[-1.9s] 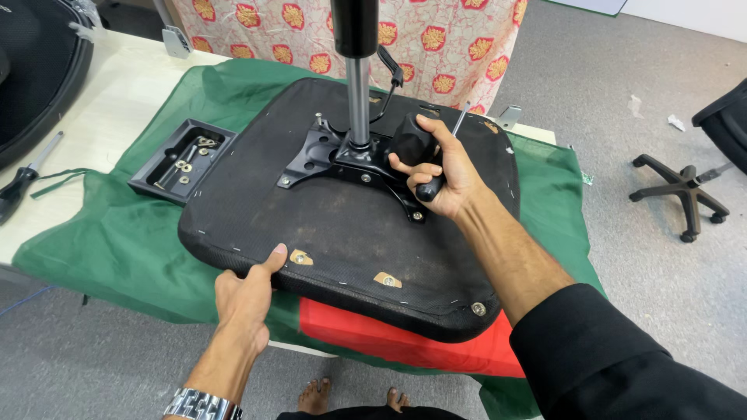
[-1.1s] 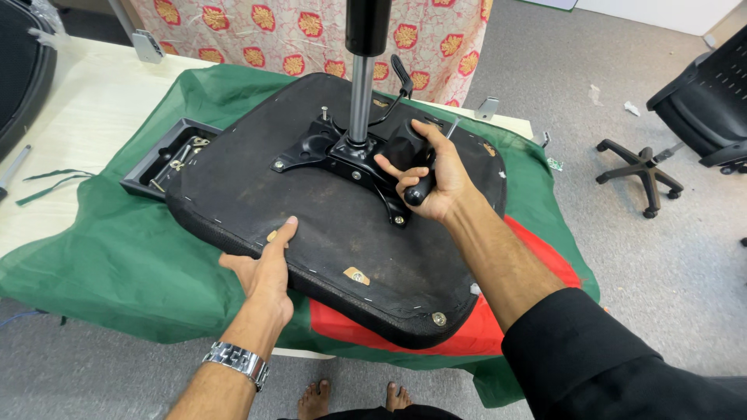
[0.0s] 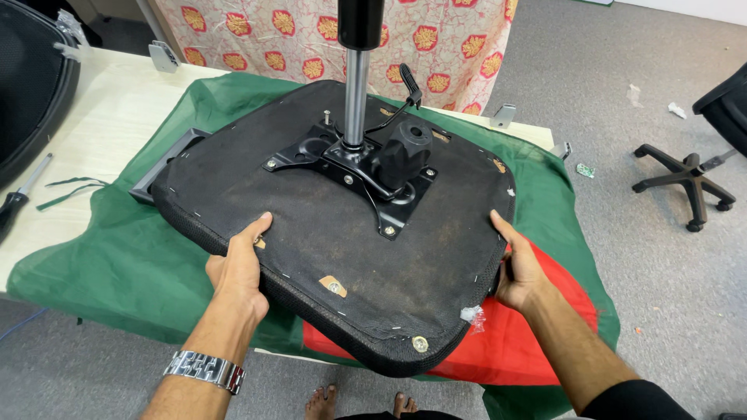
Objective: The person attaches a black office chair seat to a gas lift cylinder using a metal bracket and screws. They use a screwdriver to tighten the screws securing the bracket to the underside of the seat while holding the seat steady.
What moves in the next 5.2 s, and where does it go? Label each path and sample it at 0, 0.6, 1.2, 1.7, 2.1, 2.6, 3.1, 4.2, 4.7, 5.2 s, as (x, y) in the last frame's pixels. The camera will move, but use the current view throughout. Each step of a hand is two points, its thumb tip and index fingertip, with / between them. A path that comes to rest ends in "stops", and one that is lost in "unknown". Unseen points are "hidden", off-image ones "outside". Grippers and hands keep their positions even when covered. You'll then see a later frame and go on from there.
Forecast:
black office chair seat with gas lift and base: (338, 212) (336, 203) (341, 199) (373, 206) (371, 217) (368, 211) (369, 215) (352, 215) (348, 208) (369, 211)
black-handled screwdriver: (500, 274) (493, 280) (495, 302) (487, 344) (463, 338) (451, 335) (618, 309) (494, 141) (537, 137) (600, 190)
left hand: (267, 217)/(255, 230) (272, 237)/(229, 208) (239, 195)/(247, 180) (268, 173)/(283, 166) (266, 175)/(284, 174) (216, 251)/(278, 246) (236, 265)/(251, 261) (213, 265)/(220, 253) (185, 237)/(203, 213) (216, 152)/(240, 142)
right hand: (492, 216)/(467, 234) (493, 229)/(474, 237) (506, 243)/(476, 248) (507, 281)/(490, 273) (479, 268)/(472, 266) (468, 255)/(451, 255) (610, 244)/(630, 286) (513, 119)/(506, 125) (571, 111)/(559, 121) (664, 171)/(638, 182)

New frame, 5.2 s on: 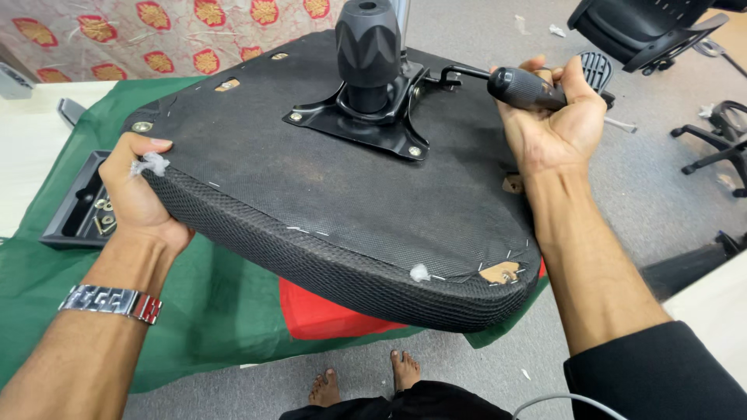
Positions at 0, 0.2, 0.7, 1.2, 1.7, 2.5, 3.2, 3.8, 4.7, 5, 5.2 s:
black office chair seat with gas lift and base: (344, 163) (337, 170) (326, 193) (333, 203) (336, 200) (339, 201) (343, 199) (344, 200) (330, 206) (320, 191) (317, 186)
black-handled screwdriver: (537, 93) (532, 111) (504, 172) (474, 185) (442, 220) (450, 204) (502, 153) (509, 163) (506, 183) (492, 179) (484, 173)
left hand: (159, 139)/(182, 125) (162, 122)/(190, 114) (161, 115)/(185, 111) (226, 187)/(230, 191) (236, 189)/(212, 208) (231, 204)/(199, 228) (298, 287)/(255, 323) (303, 278)/(259, 312) (231, 254)/(219, 286) (219, 237)/(202, 271) (220, 232)/(199, 266)
right hand: (582, 62)/(566, 76) (582, 78)/(563, 90) (546, 144)/(533, 155) (499, 169)/(486, 161) (440, 190)/(414, 187) (429, 224)/(457, 233) (465, 156)/(470, 156) (459, 151)/(477, 168) (452, 160)/(482, 178) (443, 155)/(466, 173) (436, 149)/(460, 169)

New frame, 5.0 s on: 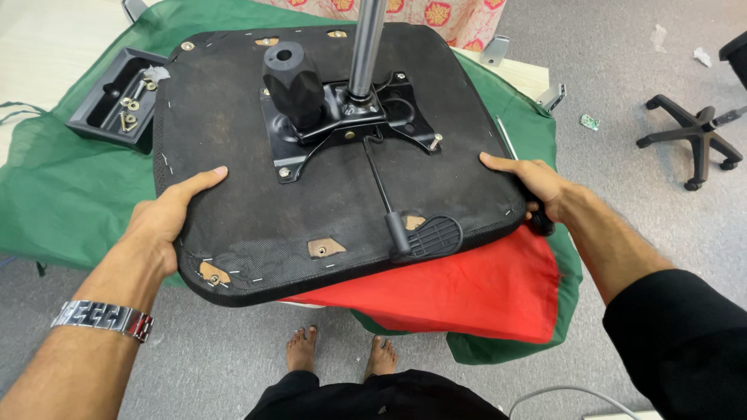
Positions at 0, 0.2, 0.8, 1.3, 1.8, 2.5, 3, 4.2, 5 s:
black office chair seat with gas lift and base: (336, 157) (336, 152) (323, 137) (333, 139) (333, 144) (331, 132) (329, 143) (306, 133) (298, 126)
black-handled screwdriver: (531, 204) (526, 194) (523, 172) (559, 231) (539, 240) (518, 235) (537, 218) (303, 71) (300, 47)
left hand: (218, 173)/(203, 201) (222, 169)/(203, 194) (184, 139)/(175, 147) (197, 127)/(191, 128) (207, 119)/(208, 125) (232, 162)/(197, 121) (234, 187)/(181, 130) (232, 185)/(181, 131) (313, 81)/(299, 57)
right hand: (485, 159)/(504, 187) (480, 151)/(500, 180) (478, 162)/(485, 173) (510, 215)/(514, 224) (497, 215)/(499, 240) (488, 202)/(502, 227) (498, 218)/(528, 211) (294, 90)/(302, 78) (278, 30)/(288, 63)

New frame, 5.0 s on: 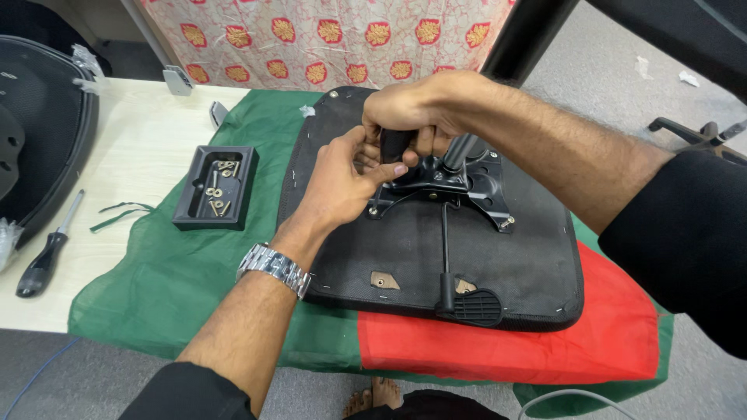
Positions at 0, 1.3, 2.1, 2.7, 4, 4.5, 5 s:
black-handled screwdriver: (393, 146) (375, 139) (374, 141) (374, 145) (386, 148) (384, 161) (392, 160)
left hand: (405, 170)/(385, 151) (390, 152)/(384, 127) (383, 185)/(358, 179) (386, 185)/(367, 180) (393, 185)/(381, 170) (390, 192)/(374, 177) (373, 291)/(355, 203)
right hand: (378, 137)/(391, 162) (372, 143)/(400, 131) (348, 150)/(394, 125) (362, 156)/(371, 126) (372, 159)/(408, 134) (385, 184)/(371, 155) (396, 181)/(383, 151)

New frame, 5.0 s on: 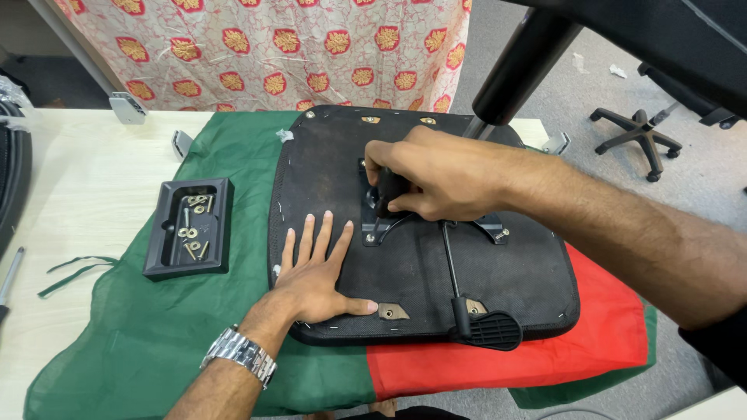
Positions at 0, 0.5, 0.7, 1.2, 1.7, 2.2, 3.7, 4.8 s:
black-handled screwdriver: (389, 190) (381, 197) (385, 203) (395, 202) (399, 202) (390, 231) (372, 207) (375, 206)
right hand: (396, 212)/(378, 180) (369, 217)/(397, 180) (373, 192)/(419, 164) (390, 220)/(399, 191) (385, 218)/(388, 195) (381, 248)/(388, 226) (349, 177)/(354, 214) (368, 177)/(377, 212)

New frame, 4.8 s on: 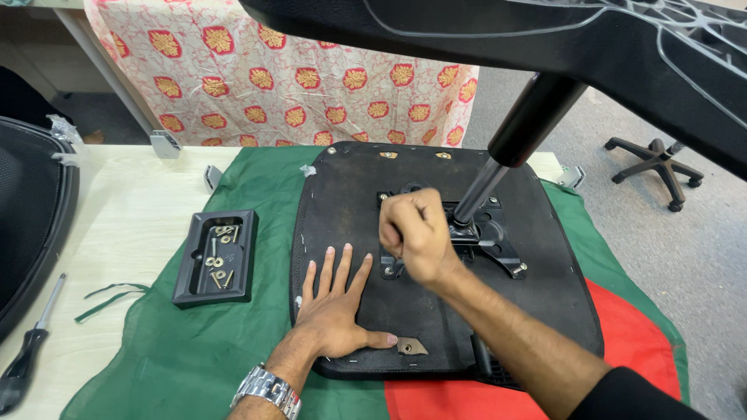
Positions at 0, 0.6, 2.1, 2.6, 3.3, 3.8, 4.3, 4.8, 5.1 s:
black-handled screwdriver: (398, 239) (394, 211) (425, 227) (413, 247) (414, 230) (416, 231) (414, 227) (418, 225) (421, 223)
left hand: (394, 350)/(365, 256) (395, 349)/(365, 257) (395, 346)/(367, 255) (396, 347)/(367, 255) (395, 346)/(366, 254) (401, 304)/(376, 253) (420, 248)/(417, 239) (410, 254)/(411, 251) (424, 253)/(411, 221)
right hand: (391, 211)/(400, 245) (373, 215)/(381, 195) (428, 248)/(416, 214) (419, 269)/(413, 234) (403, 242)/(433, 214) (393, 221)/(453, 209) (420, 241)/(409, 203) (408, 221)/(452, 205) (405, 220)/(404, 205)

